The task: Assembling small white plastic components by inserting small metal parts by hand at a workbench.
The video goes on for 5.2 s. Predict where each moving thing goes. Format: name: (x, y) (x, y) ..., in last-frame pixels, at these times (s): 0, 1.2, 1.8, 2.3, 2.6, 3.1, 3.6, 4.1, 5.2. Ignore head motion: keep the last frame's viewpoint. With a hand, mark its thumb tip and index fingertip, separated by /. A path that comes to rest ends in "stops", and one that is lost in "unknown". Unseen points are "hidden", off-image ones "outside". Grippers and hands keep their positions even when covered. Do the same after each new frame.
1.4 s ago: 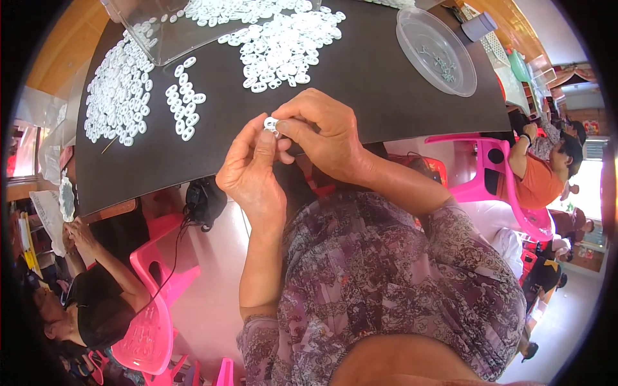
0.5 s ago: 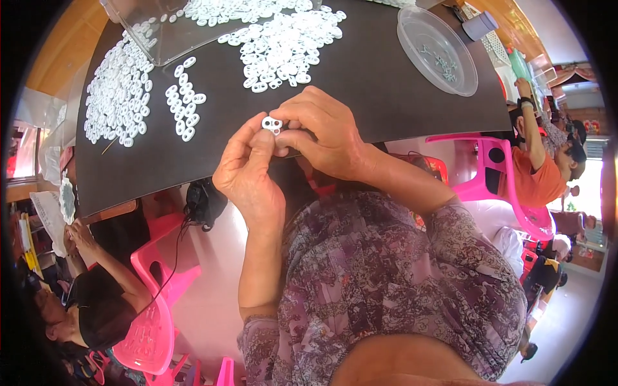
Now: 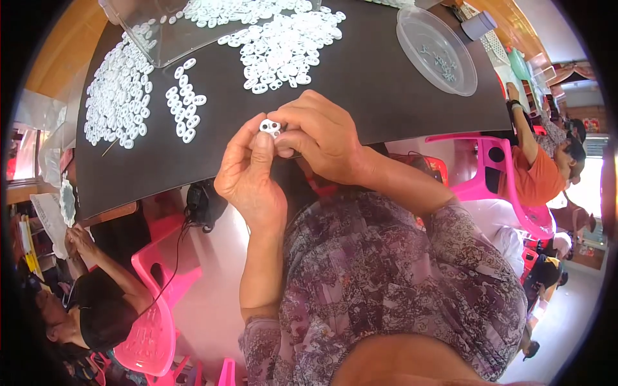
white plastic two-hole cord lock: (270, 127) (274, 127) (279, 127) (285, 132) (284, 136) (283, 139) (275, 141) (272, 141) (268, 143)
left hand: (264, 133)/(259, 116) (265, 133)/(262, 120) (267, 134)/(267, 121) (271, 139)/(271, 127) (271, 141)/(272, 132) (268, 145)/(271, 136) (258, 148)/(265, 142) (265, 153)/(260, 133) (262, 151)/(255, 134)
right hand: (280, 140)/(278, 120) (283, 133)/(280, 116) (282, 142)/(283, 118) (287, 144)/(290, 119) (285, 145)/(288, 121) (287, 143)/(287, 128) (277, 146)/(279, 128) (276, 148)/(276, 127) (276, 154)/(267, 133)

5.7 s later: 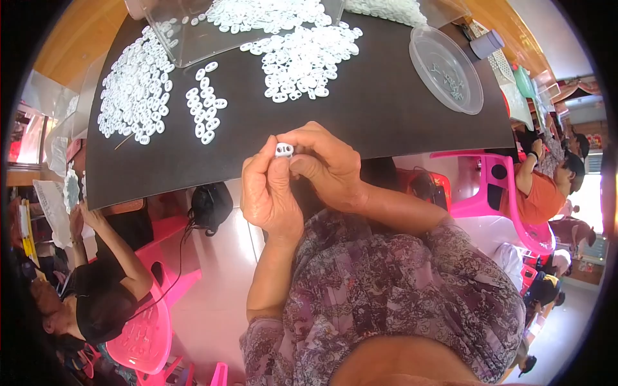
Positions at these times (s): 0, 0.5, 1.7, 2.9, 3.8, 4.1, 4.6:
white plastic two-hole cord lock: (284, 150) (278, 152) (268, 151) (274, 152) (274, 153) (272, 153) (279, 151)
left hand: (282, 161)/(273, 143) (268, 161)/(268, 147) (251, 157)/(259, 146) (277, 161)/(264, 142) (274, 161)/(264, 141) (270, 162)/(262, 142) (275, 157)/(268, 140)
right hand: (291, 161)/(283, 139) (281, 161)/(285, 144) (274, 165)/(270, 140) (285, 148)/(280, 146) (284, 146)/(278, 150) (283, 158)/(273, 148) (290, 160)/(279, 141)

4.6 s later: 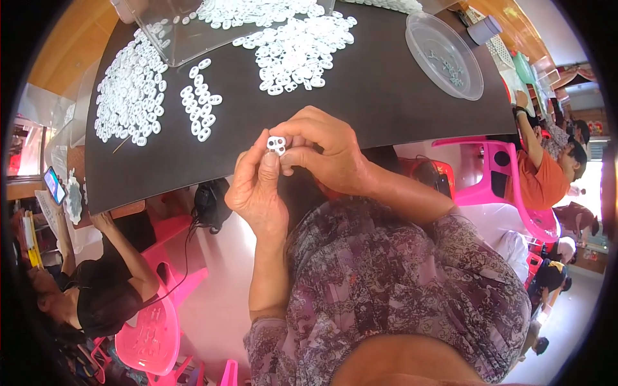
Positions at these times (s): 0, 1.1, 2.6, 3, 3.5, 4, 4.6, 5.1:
left hand: (272, 152)/(264, 134) (265, 157)/(264, 142) (261, 159)/(266, 141) (262, 160)/(259, 141) (275, 158)/(267, 139) (278, 158)/(262, 138) (268, 160)/(262, 143) (266, 160)/(261, 144)
right hand: (288, 154)/(275, 135) (283, 156)/(275, 138) (282, 162)/(276, 140) (284, 163)/(276, 139) (288, 151)/(278, 142) (288, 146)/(279, 138) (281, 153)/(277, 147) (282, 154)/(272, 145)

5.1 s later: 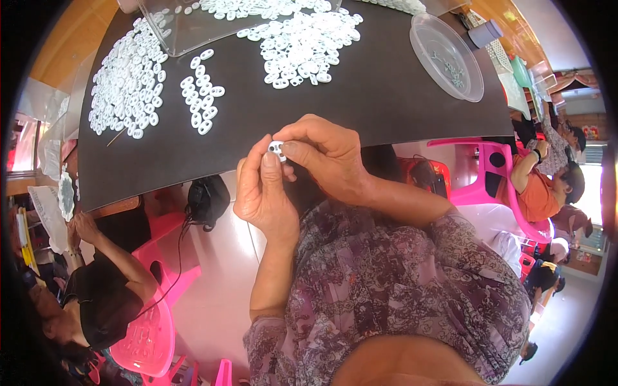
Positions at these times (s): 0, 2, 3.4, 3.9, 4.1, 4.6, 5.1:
left hand: (270, 155)/(265, 138) (270, 160)/(265, 141) (272, 165)/(270, 147) (277, 160)/(277, 144) (276, 161)/(274, 143) (275, 166)/(273, 147) (274, 164)/(271, 150)
right hand: (287, 150)/(277, 140) (288, 163)/(282, 140) (286, 161)/(285, 144) (290, 158)/(290, 142) (290, 159)/(292, 142) (284, 166)/(288, 144) (285, 166)/(288, 145)

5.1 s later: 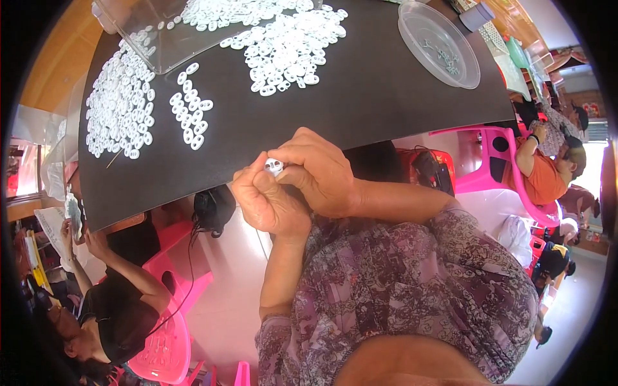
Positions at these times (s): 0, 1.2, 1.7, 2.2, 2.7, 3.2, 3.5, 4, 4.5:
white plastic two-hole cord lock: (274, 166) (282, 162) (402, 21) hidden hidden hidden hidden hidden hidden
small white plastic insert: hidden hidden hidden hidden hidden (281, 93) (278, 101) (299, 91) (320, 81)
left hand: (266, 174)/(263, 159) (266, 162)/(269, 148) (288, 133)/(283, 118) (246, 94)/(244, 85) (250, 89)/(240, 89) (272, 99)/(267, 92) (267, 107)/(262, 102) (275, 103)/(273, 96) (289, 93)/(302, 82)
right hand: (278, 174)/(278, 154) (288, 166)/(286, 150) (410, 30)/(415, 20) outside (367, 51)/(365, 45) (353, 88)/(352, 82) (414, 52)/(413, 48) (407, 45)/(410, 45) (411, 46)/(412, 43)

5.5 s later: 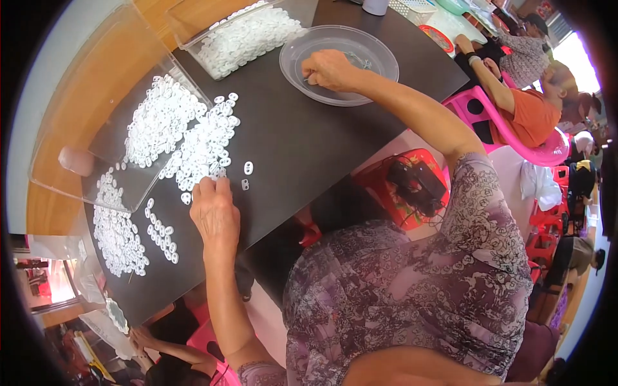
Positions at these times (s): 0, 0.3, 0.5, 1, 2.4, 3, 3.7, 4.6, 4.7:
small white plastic insert: hidden hidden hidden (239, 205) (279, 216) (267, 221) (267, 226) (257, 227) (258, 227)
small metal spring: hidden hidden hidden hidden (284, 213) (275, 218) (273, 224) (261, 223) (262, 223)
left hand: (222, 197)/(224, 187) (223, 192)/(224, 184) (217, 193)/(213, 183) (238, 201)/(233, 196) (272, 215)/(271, 210) (269, 223)/(265, 216) (270, 226)/(268, 223) (258, 227)/(257, 223) (258, 227)/(257, 222)
right hand: (313, 75)/(313, 74) (313, 78)/(317, 76) (311, 75)/(317, 72) (331, 77)/(320, 75) (289, 211)/(284, 210) (282, 214)/(277, 210) (277, 220)/(274, 216) (267, 220)/(264, 216) (267, 219)/(264, 215)

